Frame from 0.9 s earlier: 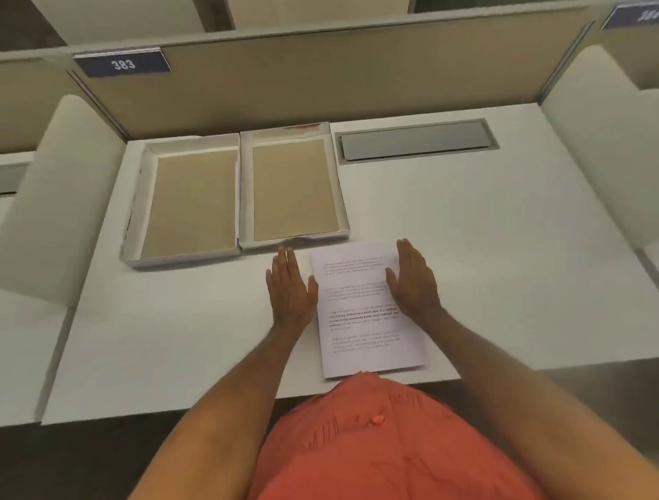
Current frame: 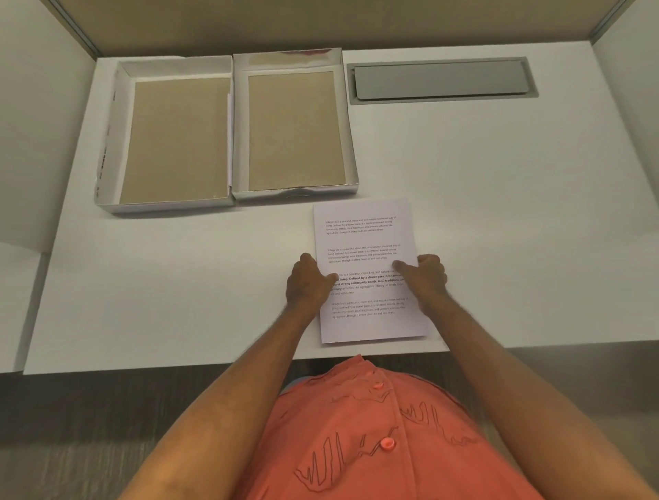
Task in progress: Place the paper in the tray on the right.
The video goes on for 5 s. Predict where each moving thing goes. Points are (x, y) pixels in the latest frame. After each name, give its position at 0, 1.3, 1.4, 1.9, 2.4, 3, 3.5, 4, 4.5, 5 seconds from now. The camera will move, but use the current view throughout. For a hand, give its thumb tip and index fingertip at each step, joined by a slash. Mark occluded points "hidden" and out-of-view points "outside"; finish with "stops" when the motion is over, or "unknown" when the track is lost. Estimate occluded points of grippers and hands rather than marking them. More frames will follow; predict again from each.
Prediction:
stack of printed paper: (369, 271) (370, 272) (371, 271) (368, 264) (364, 210) (360, 229) (331, 150) (289, 94) (288, 112) (287, 108)
left hand: (335, 276)/(314, 270) (336, 276)/(315, 269) (336, 276)/(316, 268) (331, 269)/(313, 264) (310, 223)/(312, 199) (312, 258)/(320, 239) (288, 205)/(289, 188) (258, 136)/(256, 133) (260, 155)/(251, 152) (262, 153)/(254, 136)
right hand: (394, 263)/(411, 264) (394, 267)/(395, 264) (397, 269)/(398, 266) (401, 257)/(402, 248) (407, 229)/(414, 203) (396, 252)/(391, 231) (373, 196)/(373, 173) (333, 131)/(335, 119) (328, 150)/(335, 132) (306, 136)/(320, 132)

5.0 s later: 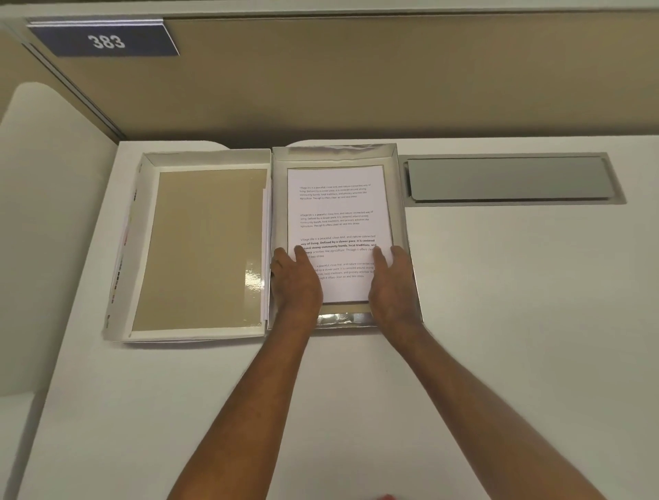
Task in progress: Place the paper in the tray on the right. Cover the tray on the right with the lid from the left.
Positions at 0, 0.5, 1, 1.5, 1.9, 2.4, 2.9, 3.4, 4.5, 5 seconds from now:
white cardboard box lid: (196, 246) (196, 246) (196, 246) (188, 244) (198, 210) (314, 220) (325, 228) (344, 239) (338, 240) (339, 238)
left hand: (303, 274)/(294, 250) (285, 296)/(275, 277) (205, 335)/(179, 346) (202, 341)/(161, 322) (241, 338)/(210, 326) (303, 346)/(272, 305) (284, 335)/(255, 291) (289, 333)/(265, 289) (282, 326)/(262, 288) (282, 323)/(265, 288)
right hand: (360, 263)/(374, 251) (354, 291)/(372, 267) (263, 326)/(268, 298) (266, 329)/(267, 302) (274, 325)/(268, 305) (411, 274)/(401, 258) (404, 288)/(399, 281) (428, 292)/(418, 294) (404, 270)/(403, 239) (397, 258)/(409, 232)

